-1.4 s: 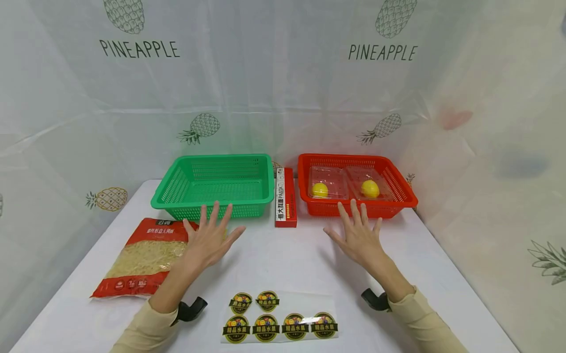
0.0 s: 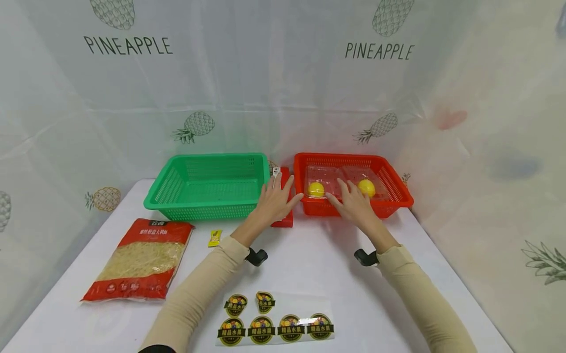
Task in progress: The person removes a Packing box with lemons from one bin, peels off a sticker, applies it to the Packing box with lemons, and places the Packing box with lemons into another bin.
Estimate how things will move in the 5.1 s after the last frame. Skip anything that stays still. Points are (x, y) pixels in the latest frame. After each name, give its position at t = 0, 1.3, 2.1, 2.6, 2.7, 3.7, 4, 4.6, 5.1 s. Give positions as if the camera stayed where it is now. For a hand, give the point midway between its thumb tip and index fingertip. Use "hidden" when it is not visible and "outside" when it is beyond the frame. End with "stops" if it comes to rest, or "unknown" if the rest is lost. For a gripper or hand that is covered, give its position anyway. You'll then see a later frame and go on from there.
clear plastic box with lemon: (325, 182) (327, 179) (329, 181) (329, 181) (329, 180) (327, 179) (324, 178) (320, 177) (310, 180)
left hand: (298, 187) (326, 181) (323, 186) (322, 179) (324, 179) (316, 171) (313, 169) (302, 169) (289, 174)
right hand: (335, 188) (335, 179) (338, 181) (338, 179) (338, 179) (335, 171) (336, 168) (341, 162) (339, 162)

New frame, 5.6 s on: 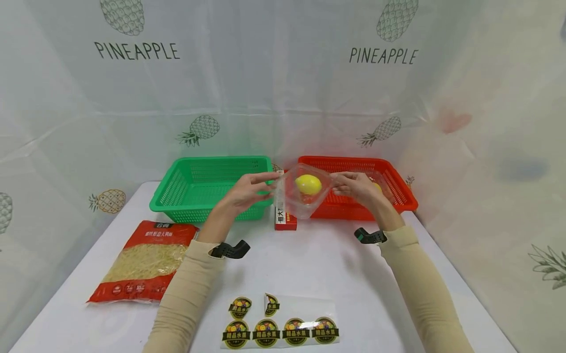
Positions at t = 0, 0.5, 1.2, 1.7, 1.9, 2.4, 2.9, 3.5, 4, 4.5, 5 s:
clear plastic box with lemon: (305, 190) (300, 198) (297, 210) (298, 228) (295, 232) (289, 243) (285, 247) (286, 243) stops
left hand: (276, 183) (270, 183) (266, 193) (268, 207) (266, 210) (261, 223) (261, 227) (263, 223) (265, 222) (255, 230) (254, 267)
right hand: (336, 177) (336, 185) (331, 203) (328, 219) (327, 223) (320, 235) (315, 239) (315, 235) (318, 235) (323, 236) (312, 268)

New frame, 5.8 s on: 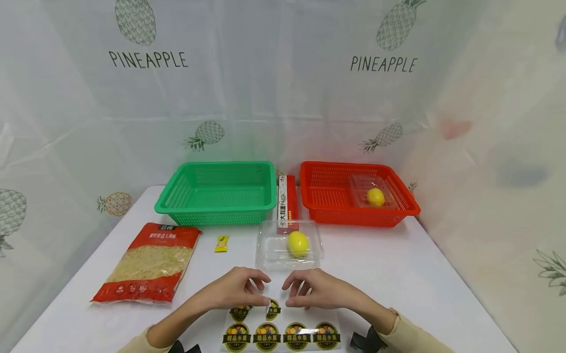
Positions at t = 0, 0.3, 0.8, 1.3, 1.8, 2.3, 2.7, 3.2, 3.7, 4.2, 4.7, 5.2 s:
round black and gold fruit sticker: (273, 309) (273, 309) (272, 312) (269, 312) (271, 303) (276, 288) (279, 268) (284, 242) (292, 228) stops
left hand: (270, 299) (272, 308) (272, 311) (268, 310) (270, 301) (276, 288) (277, 269) (281, 241) (288, 226) stops
right hand: (286, 304) (285, 306) (282, 311) (281, 312) (281, 312) (280, 290) (285, 266) (290, 242) (296, 228) stops

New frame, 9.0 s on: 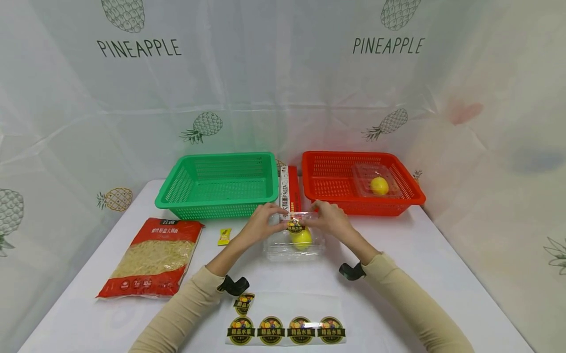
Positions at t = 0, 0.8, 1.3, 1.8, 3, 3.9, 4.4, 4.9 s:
left hand: (288, 222) (288, 222) (289, 221) (289, 221) (287, 220) (269, 218) stops
right hand: (306, 219) (303, 219) (305, 223) (303, 222) (307, 219) (317, 226) (319, 230) (319, 232)

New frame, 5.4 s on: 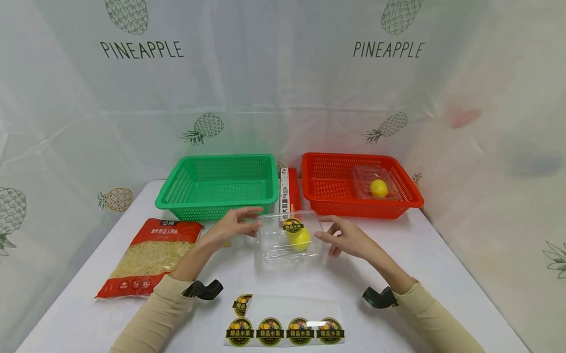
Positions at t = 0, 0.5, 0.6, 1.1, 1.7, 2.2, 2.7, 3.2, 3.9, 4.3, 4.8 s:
clear plastic box with lemon: (290, 238) (286, 234) (285, 232) (282, 224) (278, 209) (270, 193) (263, 188) (254, 183) stops
round black and gold fruit sticker: (293, 226) (288, 221) (287, 220) (283, 211) (276, 198) (267, 180) (261, 175) (252, 171) (247, 165) (247, 169) (248, 173)
left hand: (261, 218) (260, 213) (260, 213) (258, 212) (252, 200) (243, 186) (240, 184) (231, 181) (230, 173) (230, 177) (231, 181)
right hand: (318, 232) (316, 223) (315, 221) (311, 207) (309, 190) (300, 190) (284, 186) (273, 186) (267, 177) (265, 181) (264, 184)

